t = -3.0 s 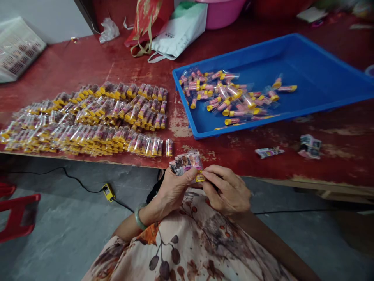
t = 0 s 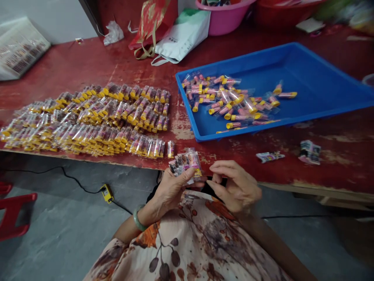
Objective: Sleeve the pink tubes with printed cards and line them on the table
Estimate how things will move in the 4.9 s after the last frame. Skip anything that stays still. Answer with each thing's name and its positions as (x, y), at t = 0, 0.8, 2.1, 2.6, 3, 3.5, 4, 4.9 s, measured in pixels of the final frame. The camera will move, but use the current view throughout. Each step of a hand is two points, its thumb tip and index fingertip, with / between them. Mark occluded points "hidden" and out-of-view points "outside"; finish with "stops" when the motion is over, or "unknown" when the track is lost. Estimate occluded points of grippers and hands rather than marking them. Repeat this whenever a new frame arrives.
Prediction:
stack of printed cards: (179, 164) (188, 171) (148, 157) (149, 164) (158, 152) (172, 145) (174, 145) (171, 148)
pink tube with yellow cap: (195, 164) (205, 172) (167, 133) (158, 120) hidden hidden hidden hidden
pink tube with yellow cap: hidden hidden hidden hidden hidden (211, 123) (217, 141) (199, 162)
left hand: (197, 169)/(198, 167) (206, 178)/(204, 171) (156, 154)/(165, 155) (153, 160)/(162, 160) (166, 152)/(170, 155) (184, 145)/(179, 144) (187, 148)/(180, 142) (181, 147)/(178, 147)
right hand: (209, 181)/(211, 172) (207, 186)/(208, 162) (164, 124)/(167, 120) (153, 113)/(158, 114) (212, 107)/(209, 109) (213, 115)/(209, 110) (215, 132)/(211, 129) (201, 164)/(204, 160)

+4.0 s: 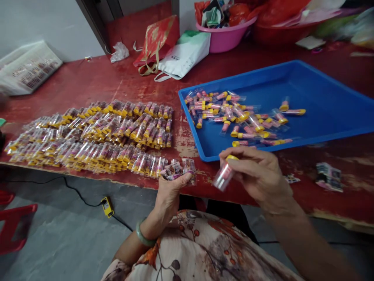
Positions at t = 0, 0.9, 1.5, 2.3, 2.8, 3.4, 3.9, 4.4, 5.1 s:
stack of printed cards: (178, 169) (175, 171) (181, 172) (188, 177) (189, 181) (178, 190) (159, 187) (179, 192) (183, 192)
pink tube with yellow cap: (226, 172) (206, 190) (215, 198) (229, 198) (227, 194) (208, 194) (194, 193) (196, 190) (199, 190)
left hand: (192, 174)/(184, 166) (185, 172)/(183, 170) (188, 170)/(185, 168) (198, 175)/(194, 172) (196, 175)/(193, 176) (189, 184)/(187, 180) (170, 189)/(171, 185) (197, 200)/(193, 190) (201, 202)/(197, 190)
right hand: (223, 162)/(218, 156) (208, 193)/(211, 188) (216, 207)/(223, 200) (231, 190)/(229, 188) (237, 201)/(239, 196) unknown

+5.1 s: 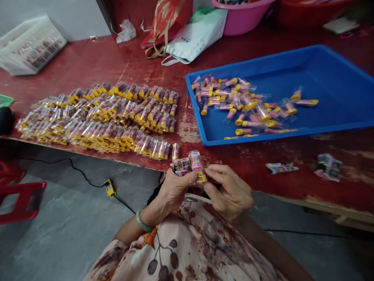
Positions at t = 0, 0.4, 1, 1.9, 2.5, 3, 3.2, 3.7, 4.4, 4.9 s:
stack of printed cards: (182, 166) (181, 167) (180, 167) (155, 150) (155, 159) (178, 153) (183, 159) (189, 165) (211, 175) (197, 161)
pink tube with yellow cap: (198, 168) (197, 167) (197, 166) (184, 121) (173, 96) (186, 97) stops
blue plastic tray: (284, 94) (284, 94) (284, 94) (284, 94) (284, 94) (279, 87) (291, 82) (315, 70) (323, 87) (323, 87)
left hand: (199, 173)/(197, 166) (198, 174)/(196, 167) (198, 174)/(194, 167) (165, 145)/(171, 150) (164, 152)/(167, 158) (193, 154)/(187, 151) (196, 157)/(192, 155) (201, 157)/(199, 160) (230, 174)/(220, 172) (211, 159)/(204, 156)
right hand: (207, 180)/(205, 172) (205, 180)/(202, 175) (204, 179)/(199, 174) (177, 113)/(182, 111) (166, 94)/(170, 89) (196, 128)/(199, 129) (200, 124)/(203, 125) (237, 120)/(241, 115) (281, 106)/(286, 102) (270, 137)/(261, 139)

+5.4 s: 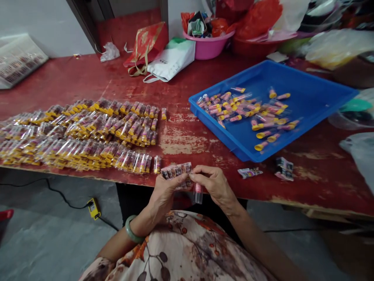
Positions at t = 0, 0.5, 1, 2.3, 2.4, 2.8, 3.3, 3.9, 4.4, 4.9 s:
stack of printed cards: (176, 172) (173, 168) (173, 170) (179, 174) (179, 174) (179, 175) (175, 174) (150, 173) (151, 169) (158, 167)
pink tube with yellow cap: (199, 190) (206, 182) (205, 183) (194, 177) (193, 176) (193, 177) (188, 175) (171, 116) (165, 117) (165, 117)
left hand: (188, 174)/(186, 170) (183, 168)/(178, 164) (184, 165)/(181, 166) (196, 181)/(192, 177) (196, 181)/(192, 177) (195, 181)/(192, 176) (192, 179)/(189, 174) (156, 164)/(161, 169) (156, 163)/(160, 162) (165, 162)/(161, 161)
right hand: (191, 176)/(192, 181) (210, 180)/(206, 176) (208, 189)/(210, 182) (204, 187)/(200, 183) (203, 187)/(199, 183) (201, 187)/(197, 184) (198, 184)/(195, 173) (167, 109)/(170, 112) (176, 105)/(179, 108) (211, 107)/(213, 106)

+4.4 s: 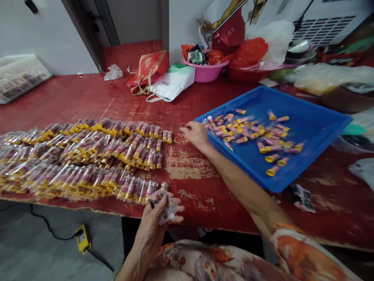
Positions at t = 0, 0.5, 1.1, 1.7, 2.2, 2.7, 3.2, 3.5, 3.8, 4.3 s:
stack of printed cards: (163, 205) (170, 201) (172, 199) (177, 200) (178, 199) (182, 202) (188, 214) (188, 217) (191, 217) (192, 217)
left hand: (169, 197)/(171, 194) (180, 197)/(173, 193) (187, 199)/(181, 192) (190, 198)/(185, 195) (193, 203)/(187, 199) (199, 205)/(189, 199) (213, 228)/(203, 215) (209, 227)/(203, 220) (212, 227)/(206, 220) (214, 225)/(207, 218)
right hand: (183, 127)/(186, 129) (221, 130)/(222, 129) (206, 222)/(196, 205) (207, 224)/(204, 215) (203, 224)/(204, 219) (214, 231)/(212, 214) (224, 234)/(220, 235) (222, 234)/(218, 236) (222, 236)/(218, 229) (221, 229)/(219, 231)

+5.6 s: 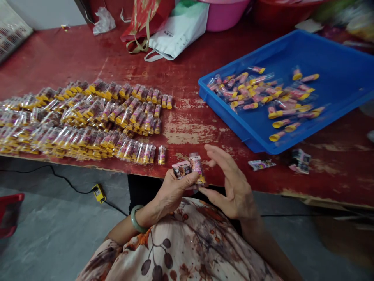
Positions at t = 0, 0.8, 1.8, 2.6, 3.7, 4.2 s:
stack of printed cards: (182, 169) (184, 172) (185, 174) (149, 158) (171, 183) (157, 187)
pink tube with yellow cap: (198, 169) (201, 173) (200, 173) (175, 137) hidden hidden
left hand: (200, 172)/(200, 170) (202, 177)/(200, 175) (203, 179)/(202, 175) (160, 152)/(169, 155) (180, 177)/(182, 175) (169, 185)/(163, 171)
right hand: (202, 185)/(206, 155) (205, 185)/(205, 157) (205, 185)/(202, 168) (173, 128)/(174, 124) unknown

